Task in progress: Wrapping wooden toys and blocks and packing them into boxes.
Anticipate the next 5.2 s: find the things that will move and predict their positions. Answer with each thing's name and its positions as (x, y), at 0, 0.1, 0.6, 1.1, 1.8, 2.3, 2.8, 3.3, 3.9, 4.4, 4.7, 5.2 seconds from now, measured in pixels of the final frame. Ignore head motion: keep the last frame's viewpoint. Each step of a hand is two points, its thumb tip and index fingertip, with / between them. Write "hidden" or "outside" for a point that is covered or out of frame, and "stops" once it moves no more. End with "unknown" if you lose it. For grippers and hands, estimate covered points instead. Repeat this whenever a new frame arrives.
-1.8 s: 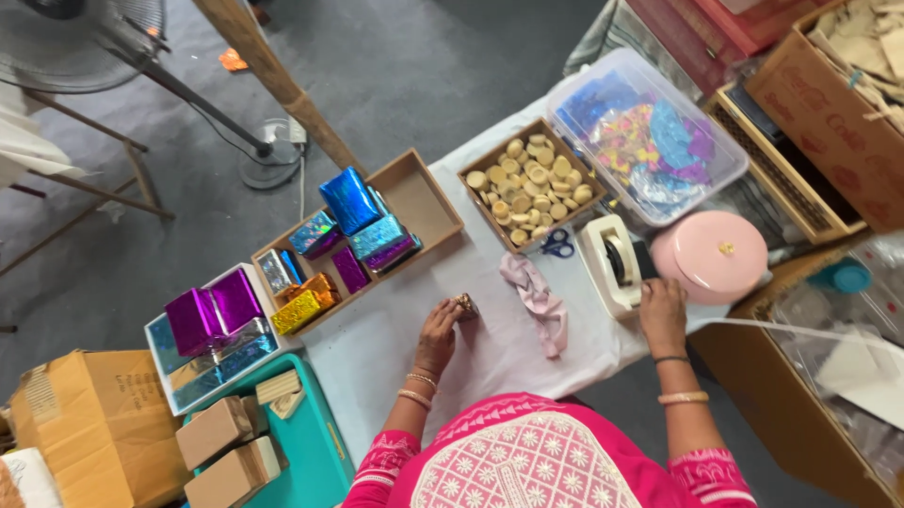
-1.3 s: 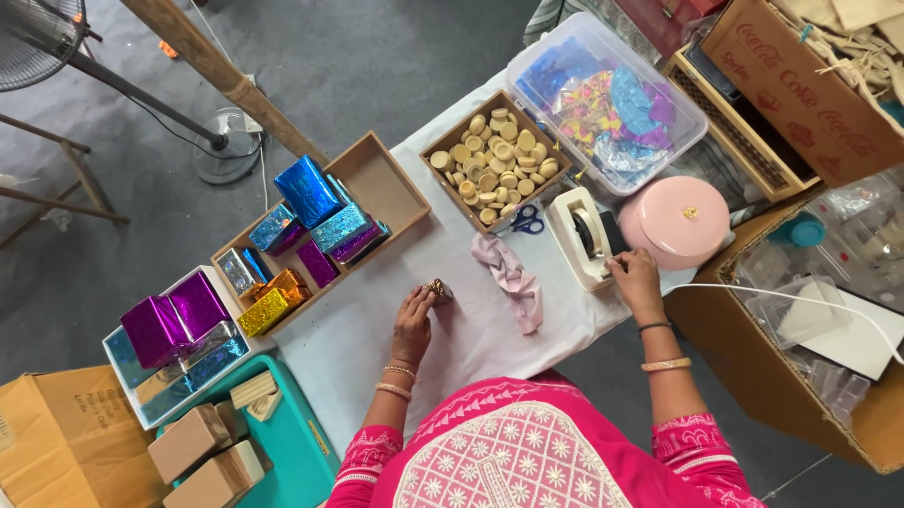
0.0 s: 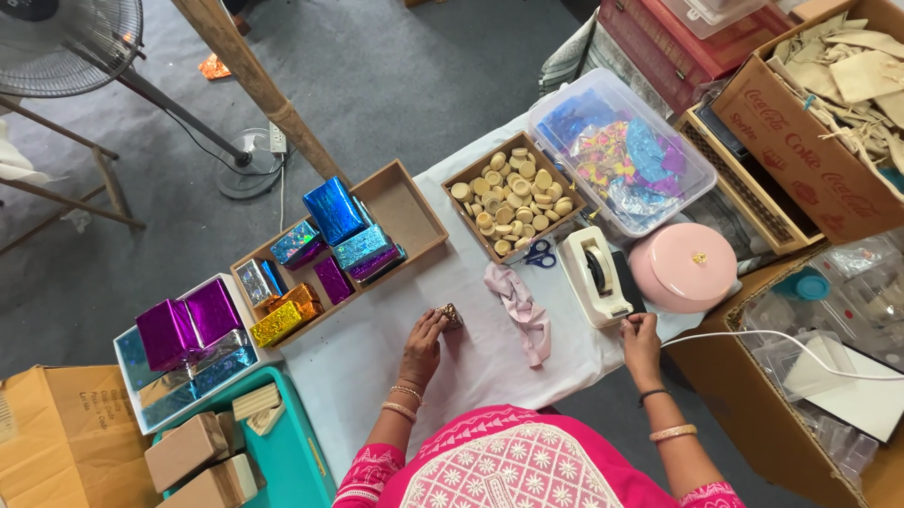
bronze foil-wrapped block: (451, 316) (452, 317) (452, 319) (454, 316) (453, 314) (449, 318) (454, 312) (452, 310) (453, 328) (434, 337) (380, 327) (335, 288)
left hand: (430, 340)/(446, 316) (431, 340)/(446, 316) (433, 343)/(447, 317) (436, 343)/(448, 317) (438, 343)/(448, 318) (440, 346)/(447, 318) (438, 343)/(448, 319) (438, 340)/(444, 318) (441, 324)/(426, 317) (421, 351)/(414, 336) (374, 343)/(360, 330) (334, 301)/(316, 294)
right hand: (624, 319)/(633, 319) (624, 319)/(630, 320) (624, 319)/(626, 322) (539, 337)/(541, 334) (453, 319)/(461, 316) (447, 318)/(454, 311) (451, 318)/(458, 303) (463, 315)/(462, 296) (460, 338)/(449, 318) (481, 323)/(477, 307) stops

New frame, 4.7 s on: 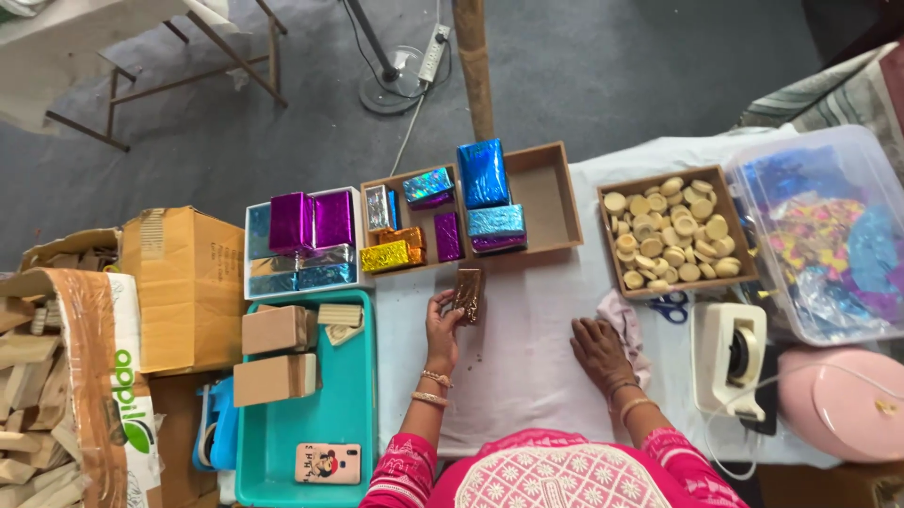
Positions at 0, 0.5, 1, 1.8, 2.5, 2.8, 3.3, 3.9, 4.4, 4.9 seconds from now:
bronze foil-wrapped block: (468, 295) (437, 236) (442, 234) (449, 231) stops
pale pink cloth: (624, 329) (624, 329) (624, 329) (624, 329) (624, 329) (624, 329) (629, 321) (497, 352) (517, 367) (522, 376)
wooden box with ridged swivel lid: (340, 322) (340, 322) (340, 322) (340, 322) (343, 324) (346, 326) (344, 364) (482, 385) (502, 391) (503, 395)
left hand: (460, 309)/(452, 292) (436, 253)/(423, 239) (445, 246)/(423, 235) (320, 445)/(319, 434) (367, 332)/(330, 314) (369, 334)/(340, 325) (360, 362)/(341, 355) (495, 383)/(482, 359) (508, 393)/(496, 364) (500, 389)/(493, 368)
right hand: (573, 343)/(573, 323) (575, 342)/(575, 320) (575, 342)/(576, 323) (574, 341)/(572, 324) (582, 343)/(581, 327) (588, 342)/(587, 326) (611, 344)/(615, 326) (501, 374)/(500, 356) (534, 369)/(524, 378) (512, 402)/(518, 386)

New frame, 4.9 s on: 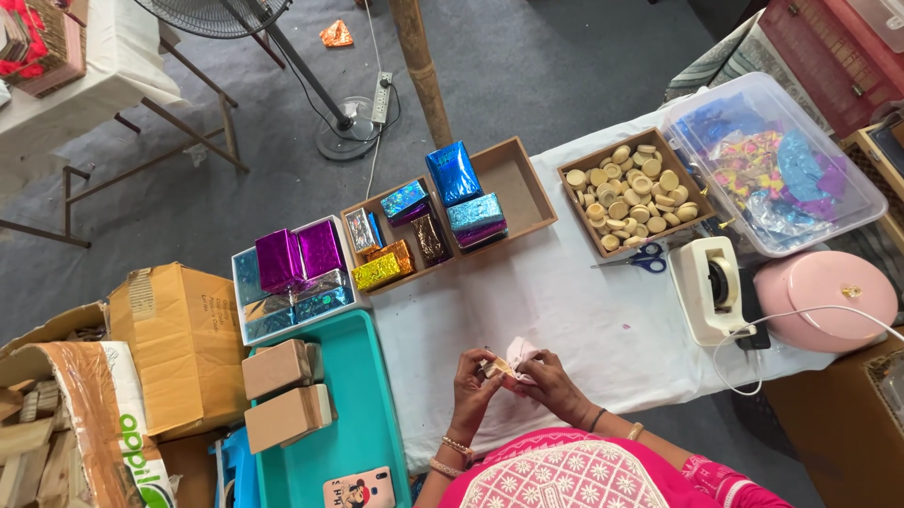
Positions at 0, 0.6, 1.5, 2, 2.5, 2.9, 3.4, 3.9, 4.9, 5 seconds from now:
pale pink cloth: (520, 357) (577, 298) (590, 291) (590, 291) (590, 291) (590, 291) (590, 291) (583, 291) (568, 294) (567, 309)
wooden box with ridged swivel lid: (503, 370) (516, 350) (532, 329) (545, 319) (545, 319) (545, 319) (545, 319) (545, 319) (527, 313) (527, 313)
small round wooden cup: hidden hidden hidden hidden (626, 216) (530, 317) (510, 323) (514, 332) (501, 335) (501, 335)
left hand: (503, 376)/(491, 357) (503, 371)/(486, 354) (500, 362)/(499, 347) (490, 362)/(489, 351) (493, 358)/(494, 352) (526, 318)/(525, 298) (516, 327)/(515, 310) (520, 340)/(515, 320) (503, 349)/(498, 320) (504, 351)/(497, 319)
right hand: (518, 388)/(519, 371) (573, 310)/(584, 294) (554, 318)/(554, 301) (637, 220)/(636, 210) (623, 221)/(635, 209) (539, 323)/(538, 304) (614, 235)/(620, 229) (592, 297)/(580, 284) (583, 305)/(590, 307) (581, 307)/(590, 313)

